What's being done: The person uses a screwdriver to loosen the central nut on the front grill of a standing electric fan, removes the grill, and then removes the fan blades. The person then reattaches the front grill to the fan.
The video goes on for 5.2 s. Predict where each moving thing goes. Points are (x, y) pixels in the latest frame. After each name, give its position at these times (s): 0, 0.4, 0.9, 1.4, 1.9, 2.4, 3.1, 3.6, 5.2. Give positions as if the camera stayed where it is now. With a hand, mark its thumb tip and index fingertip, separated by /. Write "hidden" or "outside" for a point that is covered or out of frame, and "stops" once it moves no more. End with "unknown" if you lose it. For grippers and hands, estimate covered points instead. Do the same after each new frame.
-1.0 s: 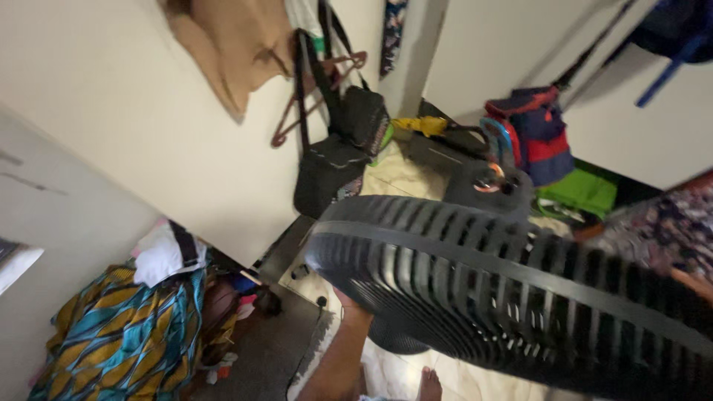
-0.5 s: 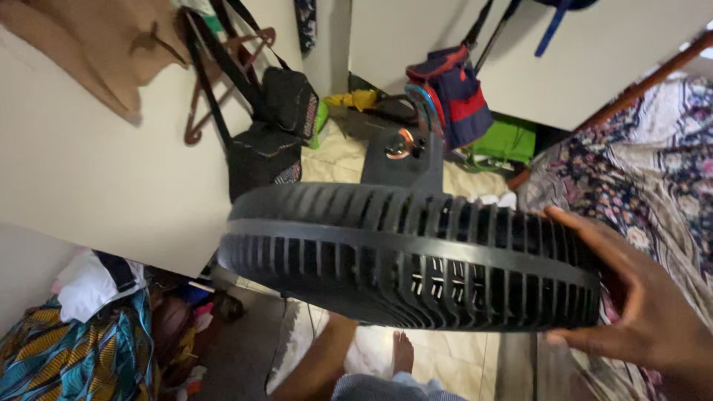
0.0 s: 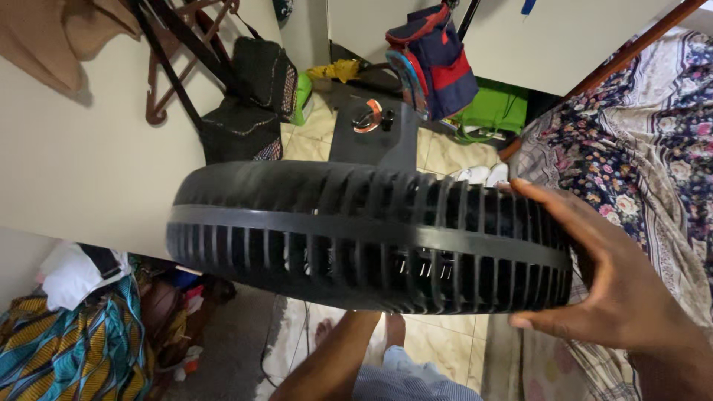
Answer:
black standing fan: (373, 236) (355, 245) (348, 244) (340, 243) (344, 256) (345, 258) (382, 241) (381, 244) (407, 232)
left hand: (358, 241)/(387, 226) (380, 248)/(408, 236) (386, 252)/(412, 239) (369, 257)/(394, 242) (343, 250)/(366, 234) (340, 249)/(364, 234) (307, 240)/(328, 221) (305, 236)/(326, 218) (238, 254)/(258, 231)
right hand: (506, 324)/(521, 189) (507, 321)/(505, 180) (511, 320)/(505, 183) (511, 313)/(508, 179) (507, 332)/(506, 195) (516, 328)/(518, 189) (511, 317)/(511, 185) (510, 322)/(516, 193) unknown

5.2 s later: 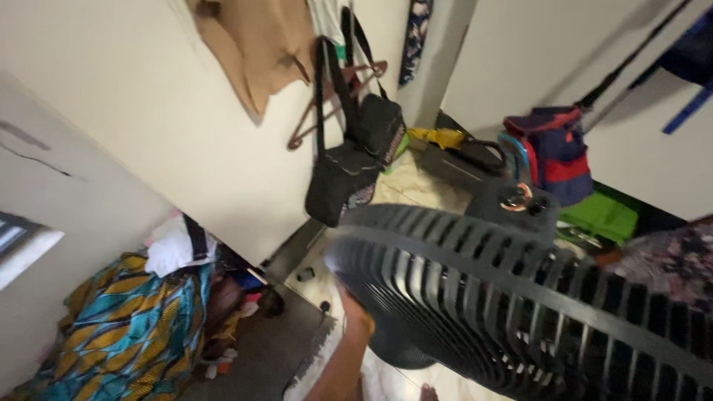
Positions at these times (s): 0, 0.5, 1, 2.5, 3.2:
black standing fan: (513, 312) (509, 300) (533, 311) (572, 327) (591, 361)
left hand: (337, 277)/(356, 261) (336, 278)/(355, 260) (337, 260)/(365, 246) (379, 262)/(397, 207) (391, 295)/(358, 255)

